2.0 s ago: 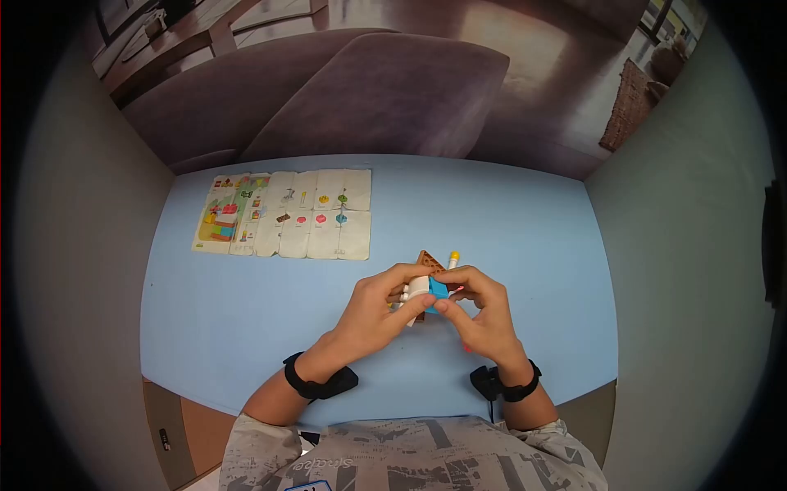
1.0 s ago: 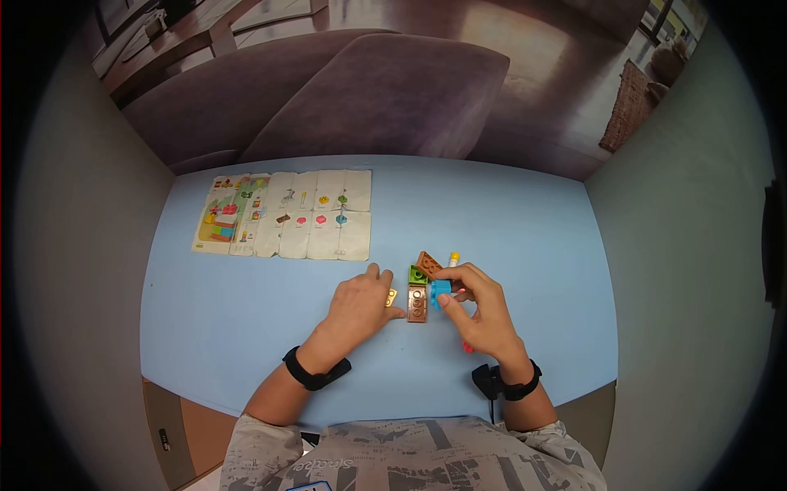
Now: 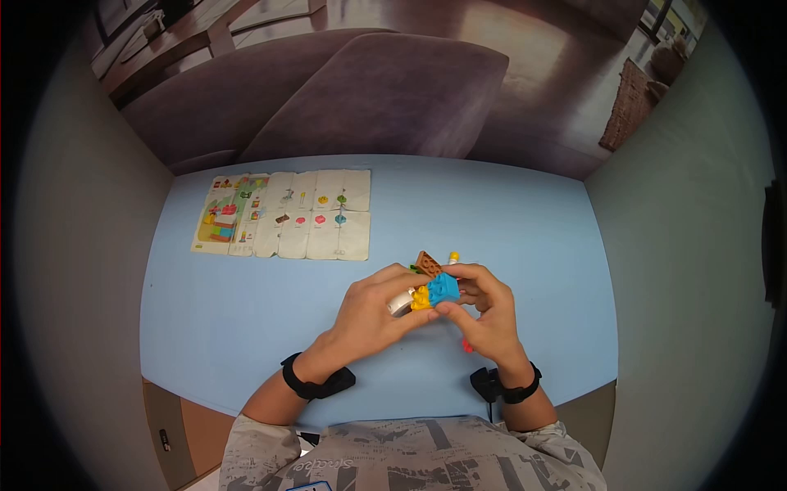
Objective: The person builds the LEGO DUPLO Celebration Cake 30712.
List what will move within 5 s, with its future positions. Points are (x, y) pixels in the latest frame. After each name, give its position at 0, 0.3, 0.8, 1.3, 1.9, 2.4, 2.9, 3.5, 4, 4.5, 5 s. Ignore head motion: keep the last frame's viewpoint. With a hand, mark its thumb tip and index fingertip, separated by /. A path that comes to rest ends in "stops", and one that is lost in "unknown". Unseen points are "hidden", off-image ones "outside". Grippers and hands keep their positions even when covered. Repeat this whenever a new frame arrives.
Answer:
white rounded brick: (400, 303) (400, 303) (403, 307) hidden hidden hidden (354, 279) stops
blue brick: (443, 290) (439, 293) (438, 299) (444, 306) (481, 287) (474, 290) (486, 286) (482, 288) (474, 291) stops
yellow brick: (421, 298) (416, 301) (416, 303) (421, 313) (456, 285) (449, 289) (461, 284) (457, 285) (448, 289) stops
brown flat plate: (416, 308) (416, 308) (416, 308) (416, 308) (416, 308) (416, 308) (415, 297) (413, 311) (410, 282) (428, 288) (441, 302)
left hand: (435, 315)/(428, 281) (426, 314)/(424, 284) (424, 315)/(422, 288) (418, 315)/(425, 292) (386, 274)/(384, 251) (380, 281)/(381, 255) (415, 332)/(434, 310) (415, 321)/(425, 292) (411, 276)/(417, 266) (418, 286)/(426, 266) (425, 301)/(429, 281)
right hand: (439, 305)/(443, 268) (433, 310)/(441, 275) (423, 317)/(430, 285) (423, 310)/(429, 288) (456, 285)/(458, 270) (452, 287)/(452, 273) (464, 282)/(465, 266) (459, 285)/(460, 269) (451, 289)/(452, 274) (453, 288)/(456, 270) (454, 293)/(452, 275)

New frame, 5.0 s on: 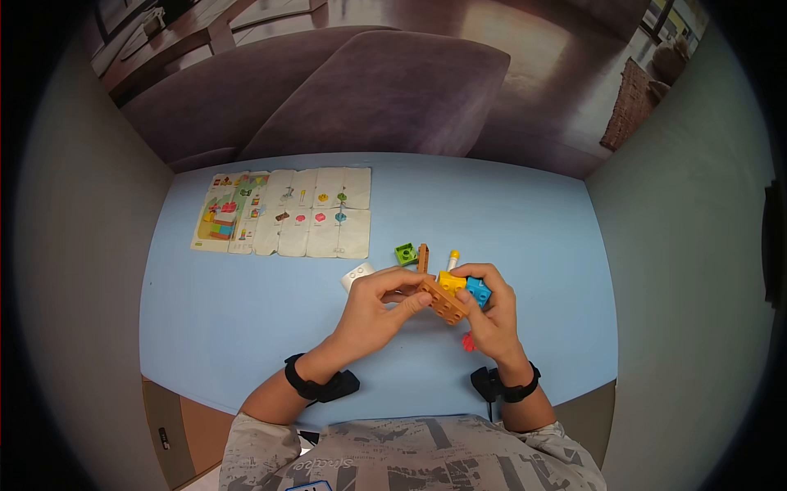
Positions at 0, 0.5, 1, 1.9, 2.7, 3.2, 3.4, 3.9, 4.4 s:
yellow brick: (451, 282) (448, 283) (442, 279) (443, 300) (455, 295) (436, 312) (436, 316) (436, 316) (446, 305)
brown flat plate: (444, 301) (445, 304) (442, 297) (449, 312) (457, 313) (465, 314) (463, 316) (462, 314) (456, 320)
left hand: (428, 299)/(431, 279) (429, 301)/(429, 288) (428, 296)/(422, 286) (437, 324)/(441, 292) (444, 327)/(448, 288) (432, 324)/(444, 295) (436, 330)/(446, 296) (440, 331)/(447, 296) (435, 329)/(435, 308)
right hand: (456, 291)/(454, 273) (468, 287)/(450, 271) (443, 297)/(442, 271) (445, 315)/(451, 293) (463, 299)/(465, 294) (475, 295)/(473, 298) (472, 295)/(470, 299) (469, 294)/(466, 297) (452, 309)/(460, 304)

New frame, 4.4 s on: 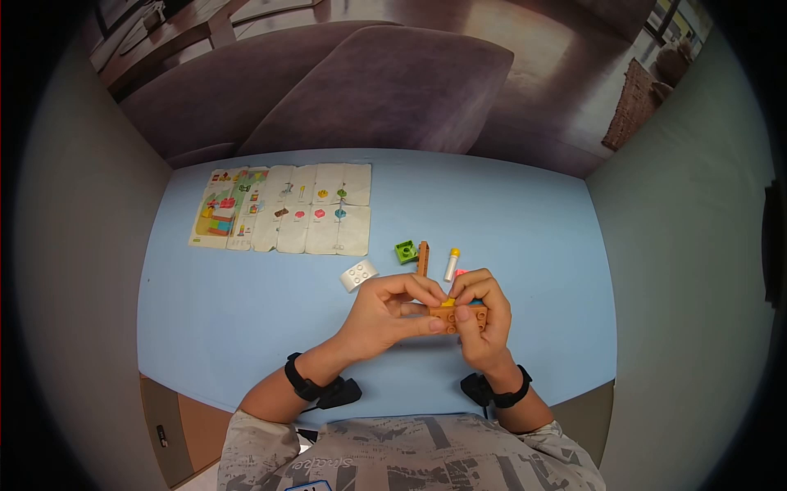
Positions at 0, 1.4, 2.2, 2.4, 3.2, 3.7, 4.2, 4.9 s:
blue brick: (475, 303) (465, 317) (459, 308) (457, 311) (456, 292) (456, 300) (469, 309) (449, 329)
yellow brick: (448, 303) (438, 314) (434, 310) (437, 313) (427, 301) (424, 303) (419, 309) (412, 316)
brown flat plate: (457, 319) (452, 328) (445, 323) (443, 325) (444, 314) (440, 318) (439, 313) (423, 329)
left hand: (437, 327)/(437, 306) (451, 344)/(454, 307) (446, 336)/(444, 303) (447, 334)/(446, 299) (446, 327)/(447, 281) (437, 318)/(446, 286) (438, 315)/(444, 294) (439, 334)/(441, 316)
right hand: (454, 307)/(462, 302) (448, 329)/(451, 307) (446, 326)/(445, 280) (441, 342)/(438, 280) (455, 327)/(459, 275) (461, 320)/(453, 282) (456, 327)/(453, 287) (435, 346)/(432, 311)

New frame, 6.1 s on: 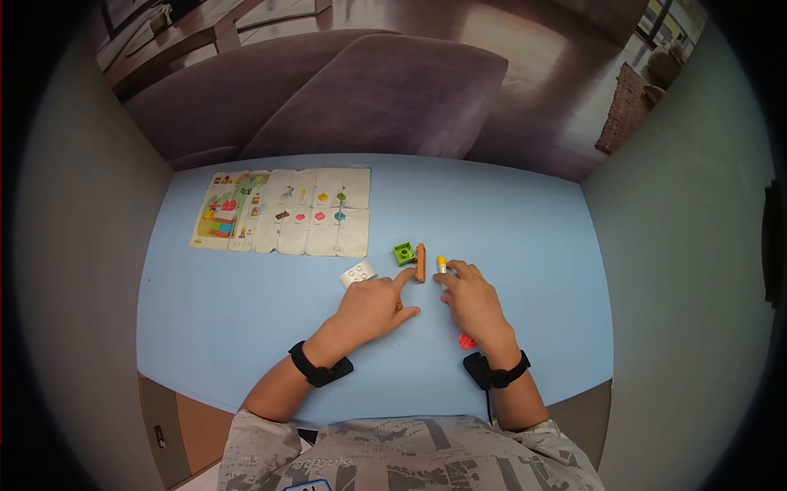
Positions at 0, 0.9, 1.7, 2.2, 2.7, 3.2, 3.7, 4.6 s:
brown flat plate: (421, 263) (414, 280) (402, 282) (400, 286) (406, 315) stops
green brick: (403, 254) (403, 254) (402, 253) (403, 264) (410, 277) (412, 275) (428, 281) (440, 290)
pink brick: hidden (441, 307) (439, 307) (440, 307) (440, 307) (451, 304) (465, 301) (462, 307)
white toy candle with yellow tip: (443, 269) (426, 297) (425, 297) (425, 297) (426, 296) (427, 303) stops
left hand: (414, 310)/(412, 272) (409, 301)/(404, 280) (396, 305)/(396, 251) (407, 302)/(400, 258) (410, 288)/(401, 267) (414, 286)/(410, 259) (433, 297)/(427, 271) (433, 294)/(428, 258)
right hand: (446, 297)/(438, 277) (436, 314)/(426, 305) (434, 315)/(426, 303) (434, 317)/(426, 302) (434, 316)/(426, 300) (438, 293)/(439, 293) (433, 301)/(441, 292) (429, 303)/(434, 293)

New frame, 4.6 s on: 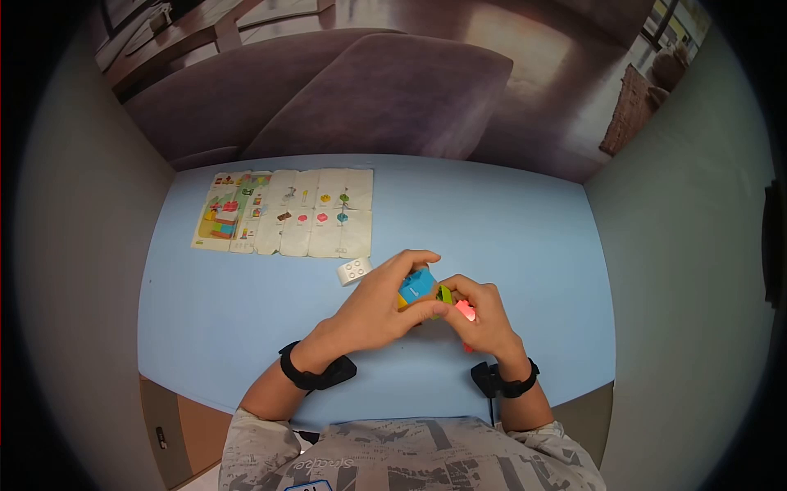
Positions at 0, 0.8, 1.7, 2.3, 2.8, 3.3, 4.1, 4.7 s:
blue brick: (416, 286) (423, 286) (424, 297) (420, 283) (421, 311) (419, 307) (407, 301) (414, 305)
yellow brick: (402, 301) (404, 298) (402, 306) (414, 317) hidden hidden (440, 315) (444, 325)
brown flat plate: (425, 298) (440, 288) (440, 299) (433, 283) (428, 309) (429, 304) (429, 302) (438, 309)
green brick: (445, 295) (450, 294) (449, 300) (445, 286) (446, 306) (446, 302) (426, 280) (433, 288)
pink brick: (466, 311) (473, 308) (467, 314) (483, 300) (476, 304) (462, 307) (453, 293) (459, 302)
left hand: (438, 298)/(433, 261) (439, 308)/(435, 278) (434, 322)/(434, 289) (435, 306)/(437, 267) (445, 326)/(445, 296) (446, 323)/(444, 289) (442, 301)/(438, 268) (445, 306)/(444, 283)
right hand: (433, 307)/(438, 297) (439, 304)/(442, 291) (432, 317)/(440, 297) (455, 288)/(456, 283) (461, 293)/(466, 301) (465, 286)/(466, 296) (422, 325)/(446, 269) (423, 315)/(448, 277)

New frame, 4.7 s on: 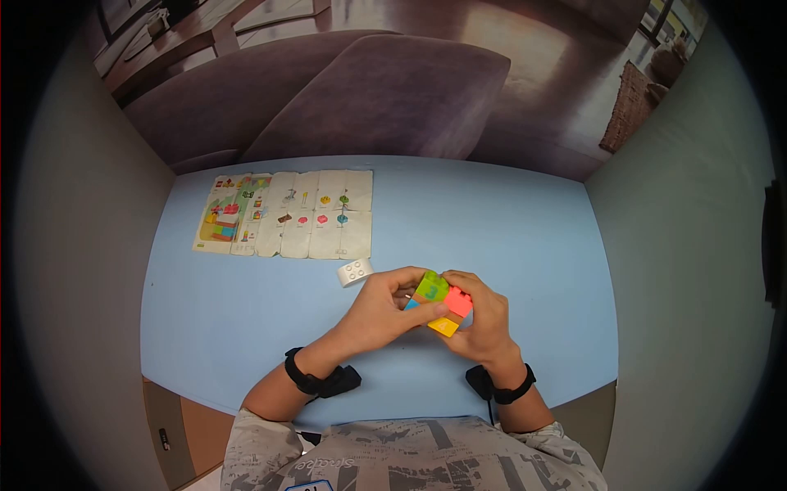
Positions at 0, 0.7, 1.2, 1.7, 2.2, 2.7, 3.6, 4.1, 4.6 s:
blue brick: (413, 306) (416, 309) (428, 299) stops
brown flat plate: (411, 323) (411, 323) (411, 323) (411, 323) (404, 320) (401, 330) (405, 275) (375, 275) (372, 276)
left hand: (444, 307)/(443, 284) (446, 320)/(437, 274) (413, 275)/(392, 220) (397, 298)/(405, 259) (407, 322)/(405, 299) (412, 323)/(406, 304) (404, 273)/(401, 265) (393, 266)/(394, 263) (396, 270)/(388, 255)

